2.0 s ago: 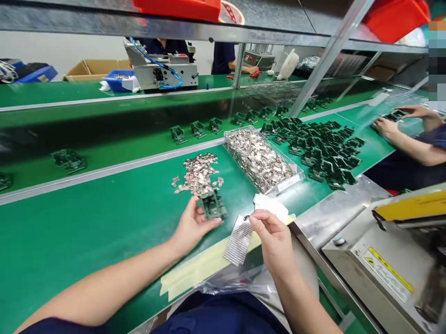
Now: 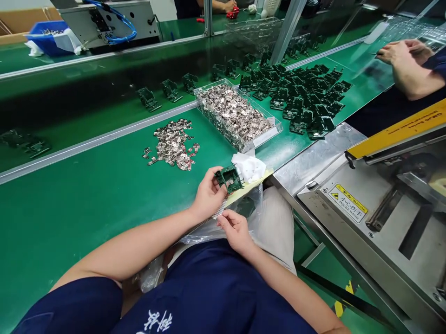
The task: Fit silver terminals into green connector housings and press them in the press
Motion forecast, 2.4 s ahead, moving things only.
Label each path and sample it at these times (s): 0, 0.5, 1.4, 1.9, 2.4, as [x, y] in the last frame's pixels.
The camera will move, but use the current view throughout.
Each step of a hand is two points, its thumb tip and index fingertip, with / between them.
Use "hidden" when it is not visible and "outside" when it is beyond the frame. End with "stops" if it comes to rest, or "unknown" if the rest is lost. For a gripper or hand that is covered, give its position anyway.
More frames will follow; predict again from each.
green connector housing: [229, 179] [229, 181] [235, 188] [259, 197] outside
left hand: [234, 183]/[224, 172] [230, 183]/[226, 172] [232, 192]/[233, 177] [261, 199]/[257, 183] outside
right hand: [218, 216]/[218, 226] [235, 212]/[234, 218] [241, 187]/[243, 194] [268, 209]/[258, 204] outside

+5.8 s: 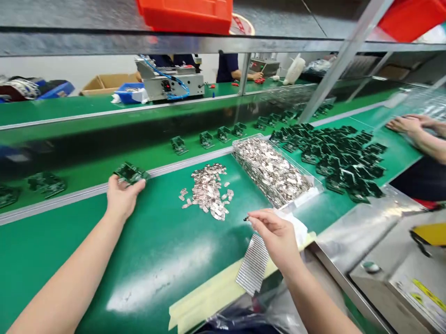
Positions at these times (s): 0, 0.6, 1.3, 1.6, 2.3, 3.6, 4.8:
green connector housing: [130, 173] [284, 267] [279, 272] [278, 272] [270, 249] [273, 245] [285, 257]
left hand: [151, 180]/[135, 175] [289, 287]/[278, 248] [278, 277]/[273, 253] [279, 275]/[271, 253] [281, 262]/[266, 238] [278, 252]/[268, 232] [283, 263]/[277, 241]
right hand: [251, 219]/[249, 218] [297, 281]/[308, 273] [286, 273]/[293, 266] [284, 275]/[294, 273] [290, 290]/[280, 289] [301, 279]/[297, 277] [293, 262]/[297, 248]

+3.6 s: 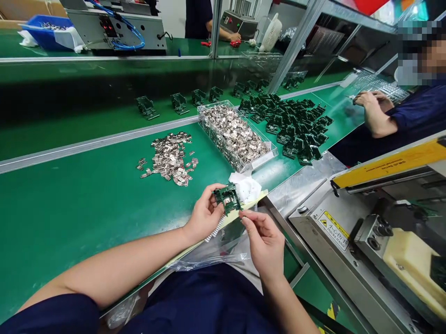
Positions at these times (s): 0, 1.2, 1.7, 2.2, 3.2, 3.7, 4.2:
green connector housing: hidden outside outside [366, 226] [293, 232] [260, 184] [116, 111]
green connector housing: [227, 198] [236, 205] outside outside hidden hidden hidden
left hand: [230, 202]/[225, 189] [233, 210]/[231, 194] [421, 298]/[429, 258] [416, 261]/[402, 222] [301, 245]/[317, 232] [216, 154]/[207, 133] [126, 116]/[104, 103]
right hand: [246, 219]/[244, 219] [241, 208]/[247, 198] outside outside unknown

